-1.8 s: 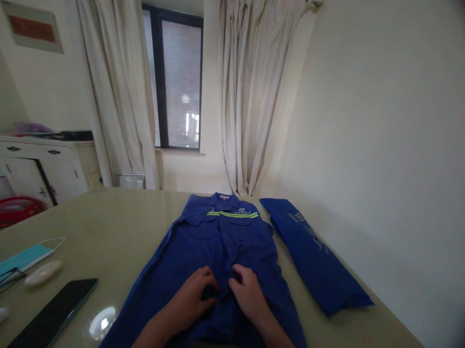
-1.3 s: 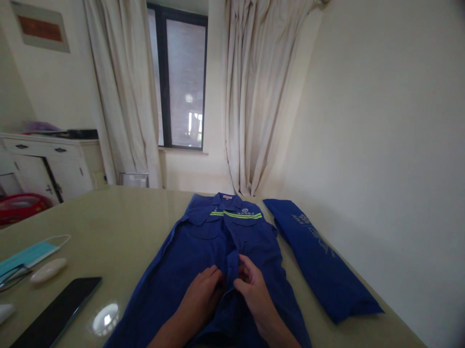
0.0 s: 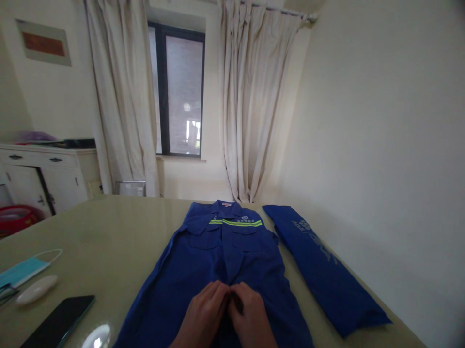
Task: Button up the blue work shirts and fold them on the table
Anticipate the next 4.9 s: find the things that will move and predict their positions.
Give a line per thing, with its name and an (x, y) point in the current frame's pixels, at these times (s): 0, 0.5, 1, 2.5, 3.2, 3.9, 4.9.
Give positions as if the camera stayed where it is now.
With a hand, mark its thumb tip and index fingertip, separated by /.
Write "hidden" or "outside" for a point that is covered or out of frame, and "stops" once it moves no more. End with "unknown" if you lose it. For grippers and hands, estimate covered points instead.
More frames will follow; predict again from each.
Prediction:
blue work shirt with reflective stripe: (224, 257) (224, 258) (226, 264) (223, 260) (222, 260) (224, 264) (225, 287)
left hand: (223, 296)/(231, 300) (221, 292)/(228, 297) (217, 293)/(223, 298) (218, 284)/(224, 290) (221, 284)/(220, 279) (210, 282)/(226, 273) (211, 309)/(221, 285)
right hand: (233, 300)/(224, 301) (232, 290)/(225, 293) (230, 292)/(227, 293) (223, 288)/(223, 288) (227, 284)/(225, 289) (233, 277)/(227, 279) (240, 321)/(241, 305)

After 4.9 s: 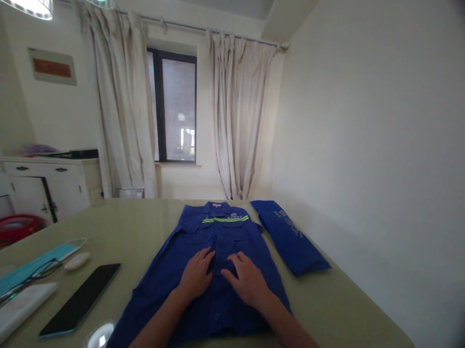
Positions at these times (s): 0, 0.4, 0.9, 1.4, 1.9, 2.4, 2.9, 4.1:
left hand: (207, 270)/(214, 257) (210, 257)/(215, 252) (210, 254)/(217, 253) (214, 251)/(218, 252) (214, 249)/(218, 252) (214, 254)/(219, 253) (214, 250)/(218, 250) (209, 246)/(213, 244)
right hand: (226, 269)/(227, 263) (224, 252)/(223, 250) (213, 251)/(218, 249) (223, 246)/(220, 248) (221, 246)/(217, 249) (223, 253)/(218, 252) (220, 244)/(218, 253) (222, 250)/(219, 241)

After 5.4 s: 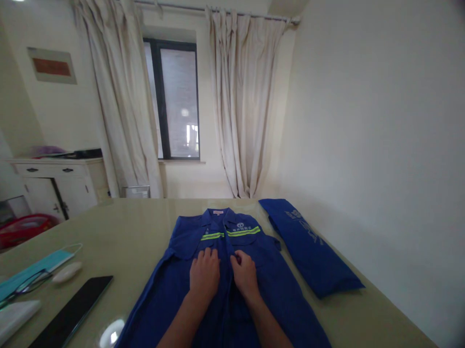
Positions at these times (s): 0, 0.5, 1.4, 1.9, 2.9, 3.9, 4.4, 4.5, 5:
blue work shirt with reflective stripe: (224, 276) (223, 273) (223, 273) (223, 272) (224, 296) (227, 286) stops
left hand: (217, 262)/(217, 260) (220, 256)/(225, 257) (220, 255)/(226, 257) (221, 255)/(225, 253) (215, 288)/(218, 267) (223, 253)/(225, 252) (223, 252)/(228, 251) (223, 253)/(227, 253) (226, 249)/(226, 246)
right hand: (234, 256)/(229, 258) (230, 256)/(227, 255) (230, 252)/(223, 258) (229, 256)/(226, 258) (222, 260)/(227, 258) (231, 253)/(229, 251) stops

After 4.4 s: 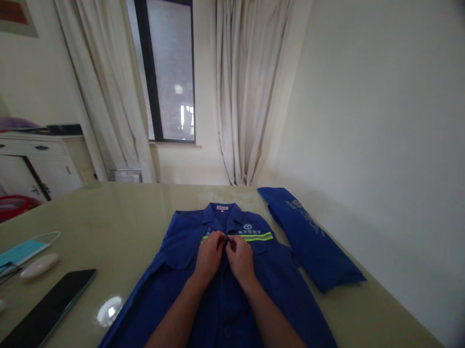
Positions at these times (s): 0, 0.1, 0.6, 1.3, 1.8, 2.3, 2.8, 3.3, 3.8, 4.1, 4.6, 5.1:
blue work shirt with reflective stripe: (225, 280) (224, 280) (225, 280) (225, 281) (222, 280) (222, 279) (223, 281) (221, 278) (220, 276) (219, 276) (220, 275) (220, 272)
left hand: (221, 242)/(226, 241) (221, 243)/(226, 243) (225, 239)/(225, 236) (223, 243)/(230, 240) (205, 237)/(201, 230) (133, 225)/(143, 217) (187, 249)/(185, 235) (220, 253)/(215, 237) (219, 250)/(215, 235) stops
right hand: (230, 243)/(225, 240) (228, 243)/(223, 241) (230, 243)/(226, 244) (230, 238)/(228, 242) (230, 243)/(224, 237) (228, 243)/(223, 238) (247, 234)/(245, 228) (284, 235)/(283, 235) (262, 221)/(261, 220) (277, 214)/(281, 205) (259, 220)/(268, 211) (292, 218)/(293, 212)

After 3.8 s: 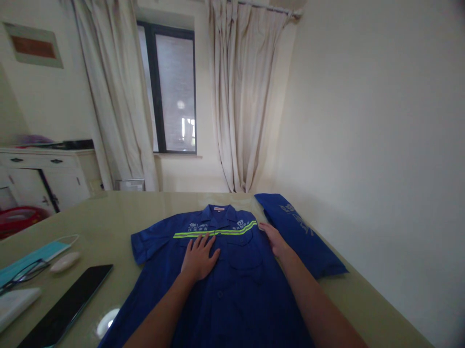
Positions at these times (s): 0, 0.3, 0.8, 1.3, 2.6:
blue work shirt with reflective stripe: (219, 274) (219, 273) (220, 273) (220, 271) (216, 257)
left hand: (219, 250)/(215, 237) (219, 249)/(215, 237) (219, 249)/(216, 237) (219, 248)/(216, 236) (211, 227)/(212, 221)
right hand: (257, 223)/(257, 223) (269, 216)/(273, 208) (255, 223)/(263, 215) (285, 221)/(286, 214) (250, 314)/(246, 274)

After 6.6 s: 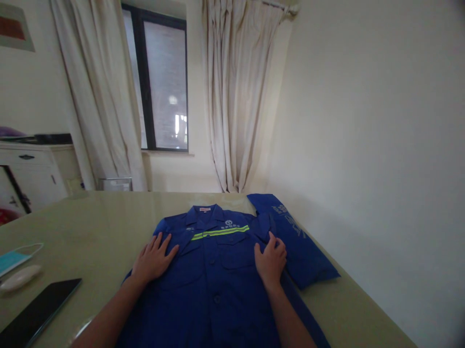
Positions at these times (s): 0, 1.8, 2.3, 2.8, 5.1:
blue work shirt with reflective stripe: (214, 276) (202, 273) (203, 284) (203, 300) (245, 300)
left hand: (176, 248)/(172, 238) (138, 343)/(153, 308) unknown
right hand: (261, 243)/(271, 233) outside/(274, 325) unknown

